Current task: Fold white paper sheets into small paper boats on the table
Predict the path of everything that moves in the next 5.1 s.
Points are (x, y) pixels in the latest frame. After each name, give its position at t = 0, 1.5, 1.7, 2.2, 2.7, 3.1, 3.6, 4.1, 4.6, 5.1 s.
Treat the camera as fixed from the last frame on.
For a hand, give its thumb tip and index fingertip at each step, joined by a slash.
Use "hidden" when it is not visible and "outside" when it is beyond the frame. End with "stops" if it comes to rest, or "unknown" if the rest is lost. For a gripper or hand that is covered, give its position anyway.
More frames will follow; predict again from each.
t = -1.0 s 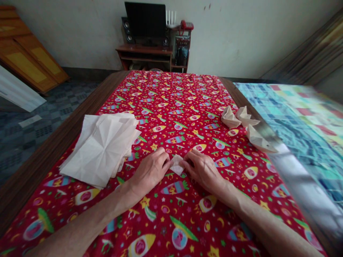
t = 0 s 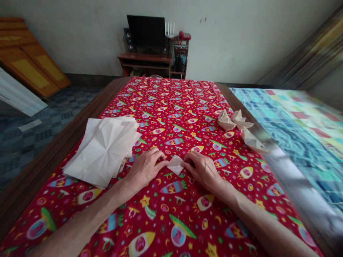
small folded white paper boat: (175, 165) (178, 150) (178, 154) (182, 156) (180, 155) (176, 157) (175, 157) (176, 152) stops
left hand: (168, 161)/(163, 162) (160, 144)/(160, 148) (160, 148)/(160, 152) (175, 167)/(184, 154) (179, 174)/(184, 159) (168, 171)/(174, 156) (161, 162)/(168, 155) (171, 154)/(172, 150) (171, 145)/(171, 143) (174, 147)/(172, 138)
right hand: (183, 163)/(186, 163) (195, 149)/(196, 154) (194, 150)/(194, 155) (192, 152)/(194, 158) (187, 163)/(180, 156) (184, 177)/(179, 159) (190, 164)/(184, 160) (184, 156)/(183, 155) (181, 156)/(180, 151) (181, 156)/(181, 158)

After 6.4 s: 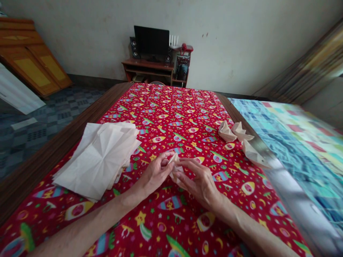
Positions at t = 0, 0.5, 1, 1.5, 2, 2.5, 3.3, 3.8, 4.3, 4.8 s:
small folded white paper boat: (176, 166) (179, 164) (268, 149) (256, 151) (251, 151) (249, 150) (246, 149) (244, 148) (248, 151) (244, 151)
left hand: (177, 162)/(176, 156) (178, 166)/(179, 156) (175, 169)/(181, 166) (175, 170)/(183, 172) (175, 171)/(183, 173) (175, 171)/(182, 173) (175, 172)/(183, 175) stops
right hand: (178, 175)/(175, 166) (184, 170)/(179, 169) (270, 148)/(270, 151) (260, 152)/(259, 157) (254, 154)/(254, 157) (253, 152)/(256, 159) (247, 151)/(248, 157) (248, 150)/(247, 154) (254, 142)/(255, 149) (251, 152)/(250, 153)

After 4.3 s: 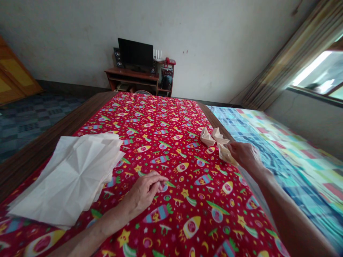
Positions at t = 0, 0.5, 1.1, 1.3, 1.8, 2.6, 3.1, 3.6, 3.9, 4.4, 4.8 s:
creased white paper sheet: (80, 174) (80, 174) (80, 174) (80, 174) (80, 174) (80, 174) (80, 174) (80, 174) (80, 174) (84, 175) (145, 176)
left hand: (160, 181)/(168, 183) (159, 182)/(168, 183) (160, 182)/(168, 183) (159, 182)/(168, 183) (160, 183)/(168, 184) (154, 181)/(165, 180) (65, 214)/(79, 191) (71, 203)/(88, 185) (85, 214)/(91, 184) (56, 208)/(75, 195) (145, 201)/(149, 204)
right hand: (229, 146)/(231, 151) (228, 154)/(227, 155) (227, 153)/(227, 157) (225, 154)/(226, 158) (224, 153)/(226, 158) (197, 171)/(202, 181) (178, 188)/(183, 195) (178, 188)/(183, 195) (178, 188)/(183, 195) (178, 189)/(184, 196) (179, 194)/(174, 184)

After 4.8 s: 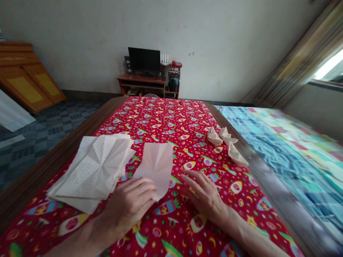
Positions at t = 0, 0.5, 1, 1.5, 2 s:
creased white paper sheet: (154, 171) (170, 177) (172, 174) (173, 168) (172, 172)
left hand: (154, 193)/(158, 197) (155, 196)/(166, 181) (153, 184)/(158, 187) (155, 171)/(154, 176) (155, 179)/(157, 179)
right hand: (186, 190)/(182, 180) (190, 188)/(180, 187) (192, 186)/(188, 188) (190, 174)/(193, 182) (187, 185)/(184, 183)

